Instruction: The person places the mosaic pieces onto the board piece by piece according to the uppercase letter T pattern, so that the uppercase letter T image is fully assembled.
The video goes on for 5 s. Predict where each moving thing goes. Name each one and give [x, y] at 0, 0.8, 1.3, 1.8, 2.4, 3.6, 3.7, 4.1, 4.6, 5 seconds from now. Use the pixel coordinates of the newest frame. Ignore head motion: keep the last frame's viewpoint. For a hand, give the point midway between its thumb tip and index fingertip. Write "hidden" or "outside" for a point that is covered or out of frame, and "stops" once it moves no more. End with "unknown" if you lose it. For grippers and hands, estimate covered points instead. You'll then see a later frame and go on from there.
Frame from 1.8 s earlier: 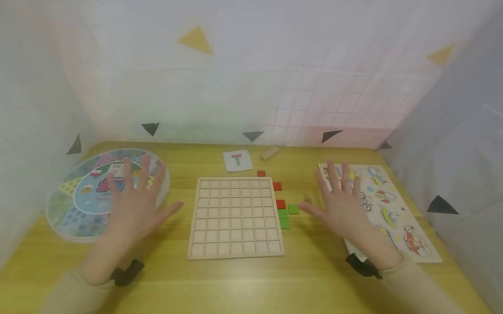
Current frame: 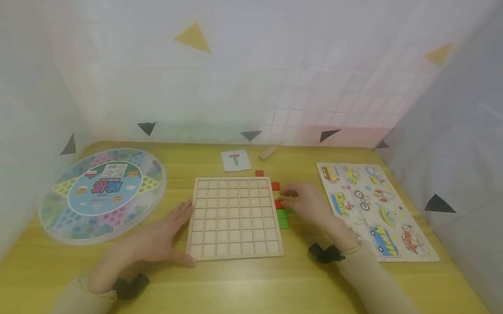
red square mosaic tile: [279, 204] [278, 203] [278, 203] [279, 203] [285, 195] [269, 186] [265, 186] [249, 185] [229, 183] [224, 184]
right hand: [285, 198] [284, 202] [283, 202] [284, 202] [289, 197] [275, 187] [272, 187] [254, 186] [235, 184] [230, 185]

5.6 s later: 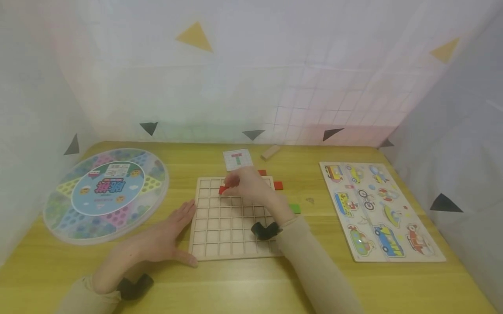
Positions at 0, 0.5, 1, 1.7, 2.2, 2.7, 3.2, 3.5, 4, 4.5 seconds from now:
right hand: [228, 191] [228, 193] [230, 192] [230, 192] [230, 191] [230, 191] [230, 191] [230, 191] [240, 179] [270, 171]

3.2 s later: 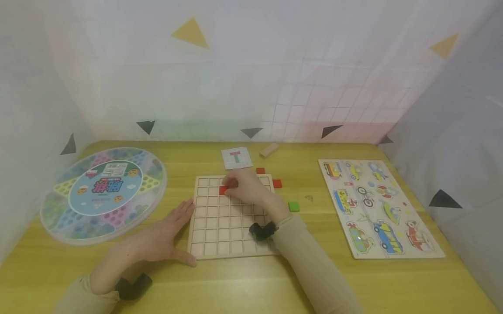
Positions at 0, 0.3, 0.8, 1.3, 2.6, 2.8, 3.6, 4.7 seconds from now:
right hand: [229, 189] [229, 189] [239, 177] [268, 169] [283, 179] [283, 180] [282, 183] [282, 185]

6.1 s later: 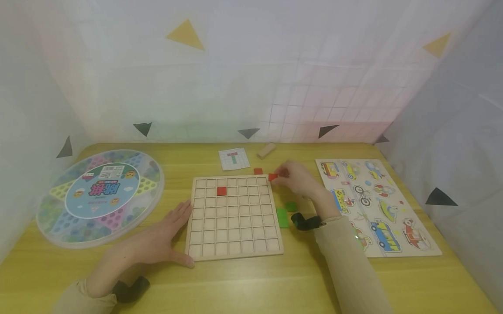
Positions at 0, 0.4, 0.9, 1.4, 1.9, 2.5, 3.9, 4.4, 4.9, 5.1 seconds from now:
red square mosaic tile: [273, 177] [269, 175] [265, 177] [260, 178] [249, 177] [236, 178] [229, 187] stops
right hand: [279, 178] [276, 177] [271, 179] [265, 181] [253, 179] [241, 181] [234, 189] [236, 190] stops

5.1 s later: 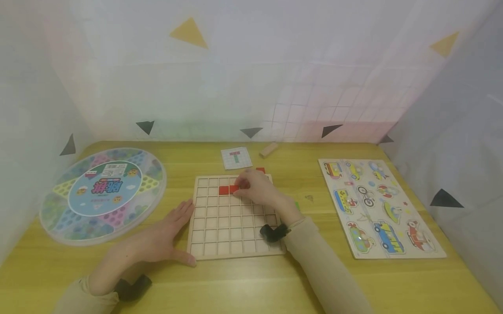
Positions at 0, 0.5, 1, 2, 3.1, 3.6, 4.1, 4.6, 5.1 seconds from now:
right hand: [240, 191] [240, 191] [239, 191] [240, 188] [259, 168] [263, 165] [265, 166] [264, 169] [268, 169]

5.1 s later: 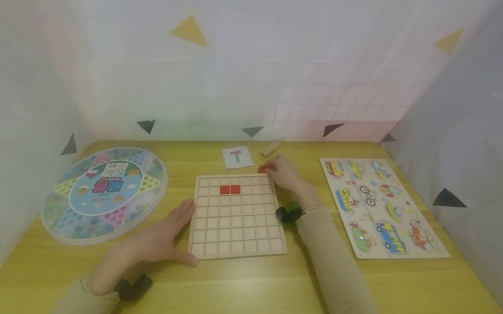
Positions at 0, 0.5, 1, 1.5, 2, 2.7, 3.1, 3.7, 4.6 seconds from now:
red square mosaic tile: [263, 169] [264, 169] [270, 170] [272, 170] [273, 169] [273, 166] [275, 166] [273, 164] [250, 173]
right hand: [269, 168] [267, 168] [275, 169] [278, 170] [279, 171] [278, 167] [281, 168] [278, 165] [256, 175]

